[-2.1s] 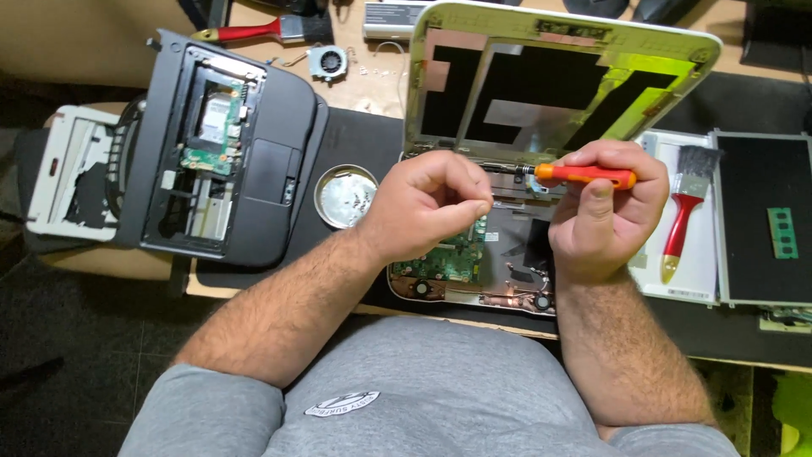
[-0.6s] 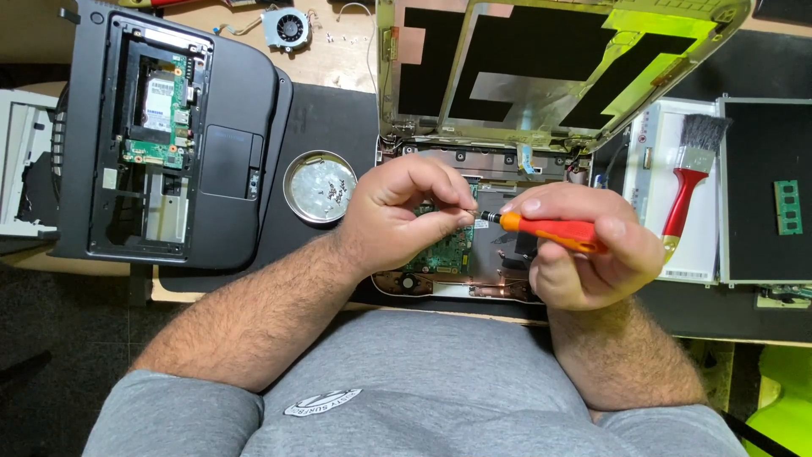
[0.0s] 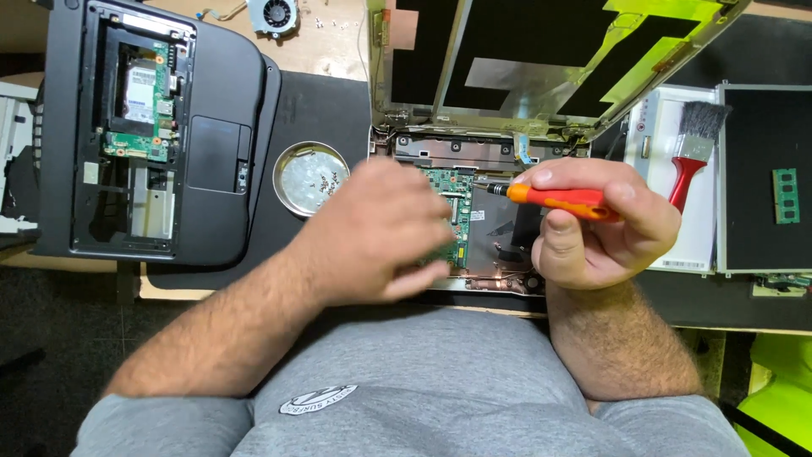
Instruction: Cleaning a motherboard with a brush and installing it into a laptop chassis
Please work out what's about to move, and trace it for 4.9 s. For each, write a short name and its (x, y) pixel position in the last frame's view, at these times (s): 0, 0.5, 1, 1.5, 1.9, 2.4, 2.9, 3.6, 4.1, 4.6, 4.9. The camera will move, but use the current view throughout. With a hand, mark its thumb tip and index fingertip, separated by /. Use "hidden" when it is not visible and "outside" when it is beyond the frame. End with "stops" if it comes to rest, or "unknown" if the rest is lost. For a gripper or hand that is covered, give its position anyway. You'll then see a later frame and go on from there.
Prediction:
red and orange screwdriver: (539, 197) (530, 197) (524, 201) (502, 192) (498, 178) (542, 152) (515, 181) (433, 167) (434, 165) (431, 167) (422, 170)
tiny metal screw: (476, 185) (474, 188) (468, 190) (456, 186) (453, 177) (463, 175) (445, 200) hidden hidden hidden hidden
left hand: (449, 264)/(440, 243) (431, 279)/(427, 244) (425, 272)/(429, 213) (420, 266)/(415, 199) (417, 267)/(406, 208) (419, 266)/(410, 202) (412, 272)/(409, 207) (414, 271)/(408, 197) (410, 271)/(412, 207) stops
right hand: (560, 213)/(615, 190) (550, 214)/(602, 191) (542, 218)/(592, 193) (510, 208)/(546, 178) (514, 190)/(546, 157) (571, 150)/(600, 113) (532, 185)/(571, 145) (439, 174)/(444, 147) (444, 168)/(447, 143) (441, 171)/(443, 146) (432, 170)/(426, 142)

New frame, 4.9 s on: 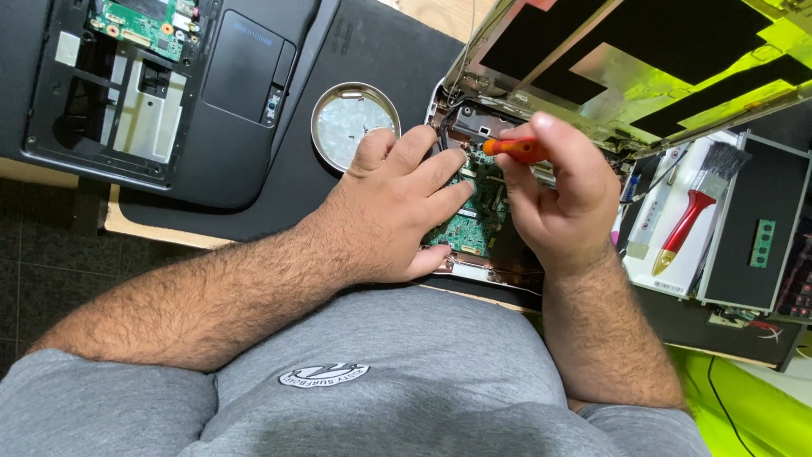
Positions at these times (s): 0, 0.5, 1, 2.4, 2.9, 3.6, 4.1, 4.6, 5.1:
red and orange screwdriver: (506, 147) (491, 143) (513, 139) (524, 125) (510, 142) (502, 132) (504, 133) (522, 134) (546, 134)
left hand: (442, 252)/(461, 186) (446, 253)/(461, 188) (448, 246)/(470, 186) (447, 248)/(466, 189) (447, 249)/(468, 187) (449, 249)/(466, 190) (450, 249)/(464, 190) (446, 250)/(469, 188) (355, 159)/(357, 85)
right hand: (506, 149)/(537, 119) (466, 150)/(504, 138) (497, 149)/(503, 145) (498, 132)/(534, 126) (490, 145)/(517, 145) (487, 132)/(508, 132) (486, 140)/(512, 139) (498, 142)/(536, 121) (524, 136)/(574, 113)

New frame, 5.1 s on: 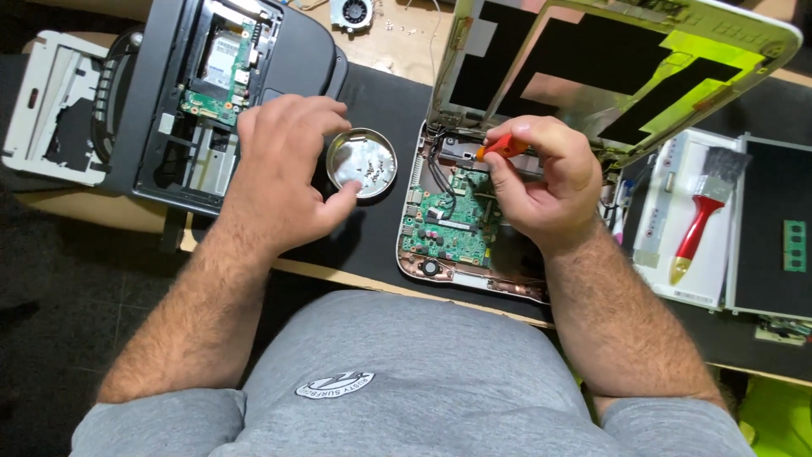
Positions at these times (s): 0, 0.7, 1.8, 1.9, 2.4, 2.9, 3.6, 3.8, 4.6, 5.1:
left hand: (356, 184)/(349, 126) (349, 172)/(349, 168) (360, 166)/(356, 169) (360, 164)/(354, 170) (357, 170)/(354, 171) (361, 161)/(357, 158) (363, 137)/(357, 150) (357, 168)/(360, 155) (375, 229)/(370, 151) (389, 205)/(361, 147)
right hand: (484, 152)/(515, 127) (483, 161)/(510, 136) (483, 162)/(508, 143) (483, 162)/(508, 143) (485, 161)/(510, 142) (480, 159)/(506, 140) (488, 160)/(514, 139) stops

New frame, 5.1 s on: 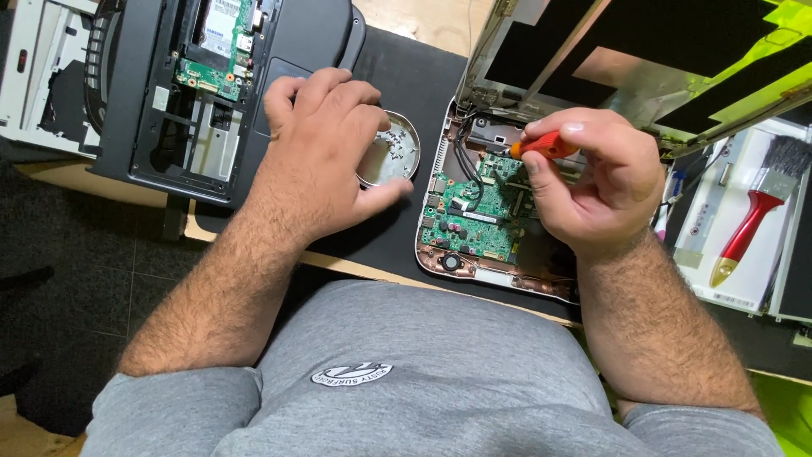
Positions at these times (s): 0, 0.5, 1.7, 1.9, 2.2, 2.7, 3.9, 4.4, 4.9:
red and orange screwdriver: (538, 145) (543, 142) (513, 142) (505, 147) (490, 152) (503, 145) (502, 152) (510, 155) (512, 149)
left hand: (408, 195)/(379, 130) (385, 140)/(384, 144) (401, 138)/(397, 139) (445, 173)/(442, 142) (469, 164)/(448, 155) (490, 158)/(525, 82) (503, 171)/(524, 86) (503, 167)/(525, 91) (500, 168)/(521, 84)
right hand: (530, 153)/(565, 128) (536, 150)/(573, 129) (499, 150)/(530, 128) (498, 155)/(510, 137) (507, 152)/(490, 142) (512, 137)/(502, 127) (482, 177)/(499, 147) (490, 166)/(503, 143) (490, 155)/(510, 121)

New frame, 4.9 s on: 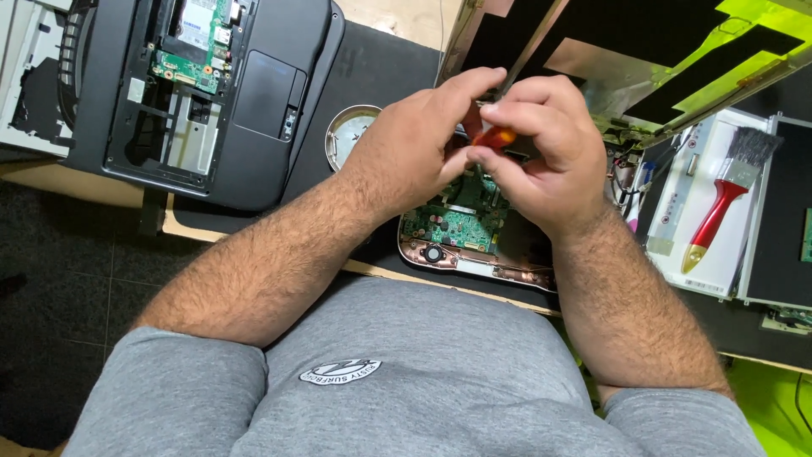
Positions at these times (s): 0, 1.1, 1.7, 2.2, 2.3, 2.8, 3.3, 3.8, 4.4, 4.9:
red and orange screwdriver: (491, 137) (530, 128) (562, 142) (551, 186) (547, 186) (535, 185) (506, 138) (492, 138) (484, 136) (477, 139)
tiny metal screw: hidden (434, 119) (447, 185) (467, 185) (467, 184) (471, 177) hidden hidden hidden hidden
left hand: (481, 159)/(498, 75) (431, 126)/(436, 118) (449, 185)/(447, 174) (464, 187)/(464, 178) (463, 186)/(463, 179) (468, 181)/(472, 170) (467, 240)/(458, 198) (463, 227)/(444, 205) (463, 220)/(440, 207) (463, 222)/(447, 202)
right hand: (470, 144)/(488, 110) (529, 130)/(557, 95) (579, 156)/(616, 114) (563, 211)/(607, 169) (560, 210)/(603, 168) (532, 205)/(593, 188) (498, 141)/(523, 114) (485, 137)/(497, 118) (482, 145)/(489, 109) (487, 146)/(494, 134)

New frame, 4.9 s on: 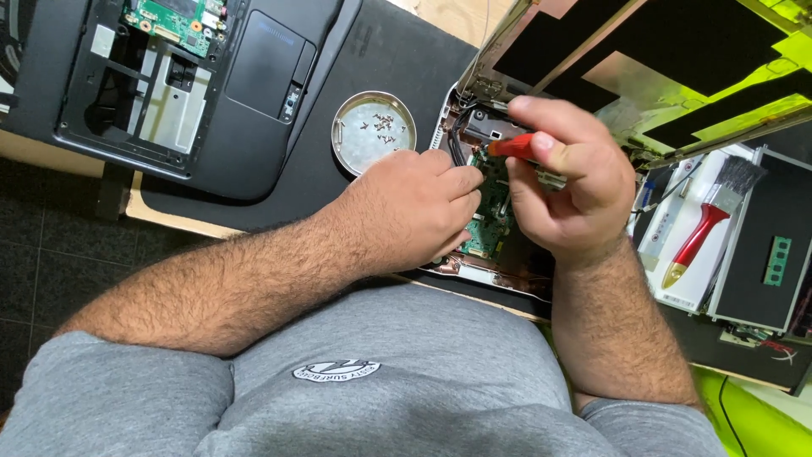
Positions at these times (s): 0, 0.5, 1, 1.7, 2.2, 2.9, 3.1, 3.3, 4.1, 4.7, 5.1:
red and orange screwdriver: (510, 147) (513, 148) (516, 144) (517, 139) (520, 142) (512, 143) (522, 144) (529, 147) (536, 148) stops
left hand: (471, 227)/(457, 205) (472, 221)/(488, 173) (471, 218)/(456, 205) (470, 217)/(453, 205) (469, 224)/(454, 208) (345, 125)/(348, 116) (355, 142)/(357, 129) (366, 135)/(375, 120) (363, 140)/(370, 143) (379, 131)/(384, 134) (386, 124)/(384, 124)
right hand: (516, 154)/(535, 146) (511, 159)/(534, 154) (523, 158)/(546, 151) (507, 145)/(541, 143) (509, 150)/(542, 145) (502, 144)/(515, 142) (505, 145)/(526, 136) (511, 146)/(534, 134) (515, 148)/(545, 137) (517, 148)/(545, 139) (524, 144)/(545, 136)

